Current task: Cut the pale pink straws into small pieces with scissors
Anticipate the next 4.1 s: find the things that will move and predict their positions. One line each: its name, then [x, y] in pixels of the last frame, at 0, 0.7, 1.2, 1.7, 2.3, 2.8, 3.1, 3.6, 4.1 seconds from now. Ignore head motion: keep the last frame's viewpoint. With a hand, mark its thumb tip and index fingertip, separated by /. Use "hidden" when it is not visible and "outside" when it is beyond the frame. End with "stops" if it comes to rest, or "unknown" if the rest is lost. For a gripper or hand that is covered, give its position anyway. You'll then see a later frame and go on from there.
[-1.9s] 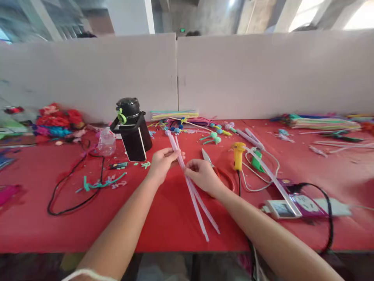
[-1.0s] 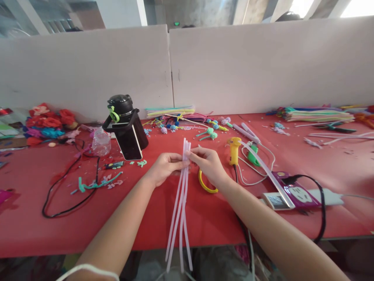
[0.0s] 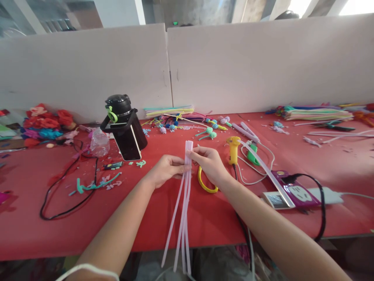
bundle of pale pink straws: [185, 199] [185, 200] [186, 200] [167, 194] [160, 196] [154, 195] [149, 184] [150, 175] [152, 175]
scissors with yellow and red handles: [203, 179] [203, 179] [203, 179] [203, 179] [203, 179] [203, 179] [205, 168] [195, 156] [196, 159]
left hand: [194, 170]/[191, 167] [193, 170]/[191, 170] [195, 162]/[196, 164] [192, 159]/[190, 166] [192, 161]/[190, 170] [184, 157]/[184, 167] [174, 152]/[175, 160] [162, 144]/[166, 150] [163, 143]/[166, 149]
right hand: [187, 151]/[191, 159] [186, 154]/[190, 164] [186, 153]/[191, 162] [186, 153]/[189, 158] [186, 153]/[190, 160] [190, 164]/[195, 159] [209, 180]/[212, 170] [193, 160]/[202, 162] [187, 165]/[200, 170]

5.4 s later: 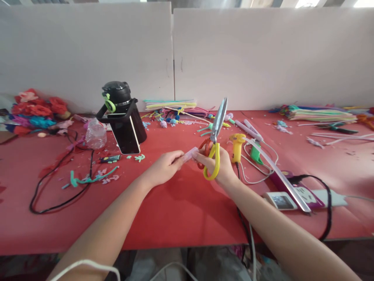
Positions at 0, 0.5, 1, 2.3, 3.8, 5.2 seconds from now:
bundle of pale pink straws: [184, 158] [183, 160] [183, 162] [186, 163] [138, 180] [148, 179]
scissors with yellow and red handles: [214, 142] [213, 142] [218, 144] [212, 143] [192, 166] [203, 166]
left hand: [190, 157]/[182, 167] [190, 157]/[180, 171] [189, 160]/[182, 171] [193, 160]/[185, 174] [170, 141]/[164, 154] [177, 153]/[174, 160]
right hand: [193, 153]/[203, 154] [191, 155]/[202, 155] [198, 148]/[199, 155] [194, 152]/[203, 155] [185, 172]/[205, 174] [197, 170]/[210, 181]

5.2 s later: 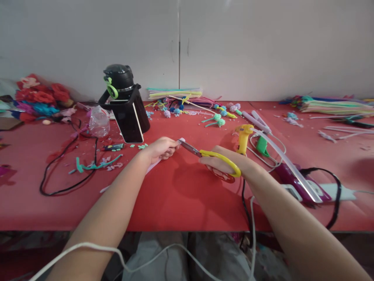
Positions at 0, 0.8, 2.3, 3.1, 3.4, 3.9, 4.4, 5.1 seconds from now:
left hand: [180, 142]/[176, 149] [181, 143]/[177, 150] [180, 142]/[176, 150] [170, 135]/[169, 141] [172, 137]/[172, 143] [173, 139]/[172, 145] [175, 141]/[175, 147] [176, 143]/[176, 148]
right hand: [200, 160]/[213, 171] [200, 162]/[214, 171] [201, 164]/[213, 171] [195, 164]/[217, 167] [194, 164]/[215, 166] [193, 166]/[216, 167] stops

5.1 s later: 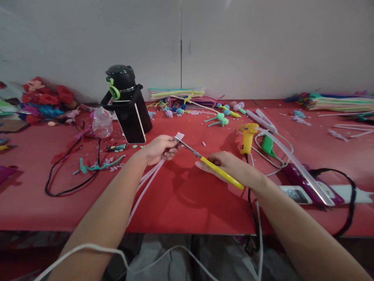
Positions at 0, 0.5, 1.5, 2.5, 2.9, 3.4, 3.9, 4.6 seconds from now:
bundle of pale pink straws: [154, 172] [154, 173] [155, 173] [155, 173] [154, 173] [161, 177] [162, 179] [164, 180]
scissors with yellow and red handles: [205, 160] [207, 160] [206, 156] [206, 157] [209, 156] [213, 140] [211, 143] [210, 144]
left hand: [179, 143]/[179, 148] [181, 145]/[180, 149] [182, 145]/[180, 148] [181, 145]/[181, 149] [182, 146]/[181, 151] [199, 160]/[191, 162] [198, 170]/[200, 161] [199, 159]/[203, 149]
right hand: [195, 167]/[218, 169] [196, 166]/[219, 174] [197, 159]/[216, 173] [198, 160]/[218, 172] [199, 159]/[215, 171] [195, 151]/[204, 158] [193, 155]/[201, 157] [192, 152]/[203, 155]

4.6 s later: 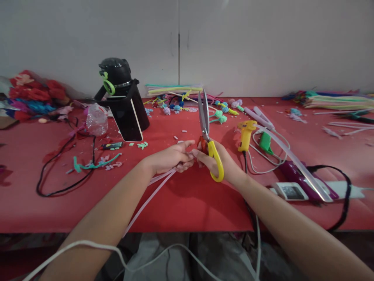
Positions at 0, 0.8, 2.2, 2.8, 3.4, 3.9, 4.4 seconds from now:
bundle of pale pink straws: [161, 179] [158, 179] [151, 167] [153, 170] [156, 172] stops
scissors with yellow and red handles: [209, 141] [211, 138] [202, 155] stops
left hand: [197, 157]/[201, 147] [195, 158]/[197, 151] [172, 129]/[171, 138] [178, 133]/[176, 143] [182, 141]/[179, 146] stops
right hand: [190, 149]/[201, 153] [194, 148]/[203, 150] [195, 163]/[212, 165] [194, 162]/[213, 170] [202, 162]/[217, 176] [203, 163]/[214, 174] [205, 172]/[213, 174]

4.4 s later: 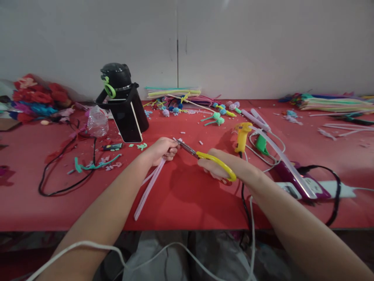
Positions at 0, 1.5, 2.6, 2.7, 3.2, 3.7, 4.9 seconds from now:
bundle of pale pink straws: [155, 172] [155, 172] [158, 180] [157, 180] [157, 177] [149, 164] [153, 169]
scissors with yellow and red handles: [202, 155] [202, 155] [208, 139] [207, 139] [210, 136] [200, 155] [202, 158]
left hand: [179, 143]/[178, 147] [179, 142]/[178, 147] [195, 155]/[194, 149] [194, 156]/[194, 151] [193, 152]/[187, 160] [162, 127]/[164, 134] [181, 139]/[177, 148]
right hand: [203, 173]/[210, 175] [200, 165]/[210, 173] [189, 151]/[198, 150] [190, 151]/[198, 150] [192, 147]/[201, 149] [192, 163]/[209, 166] [193, 164]/[215, 169]

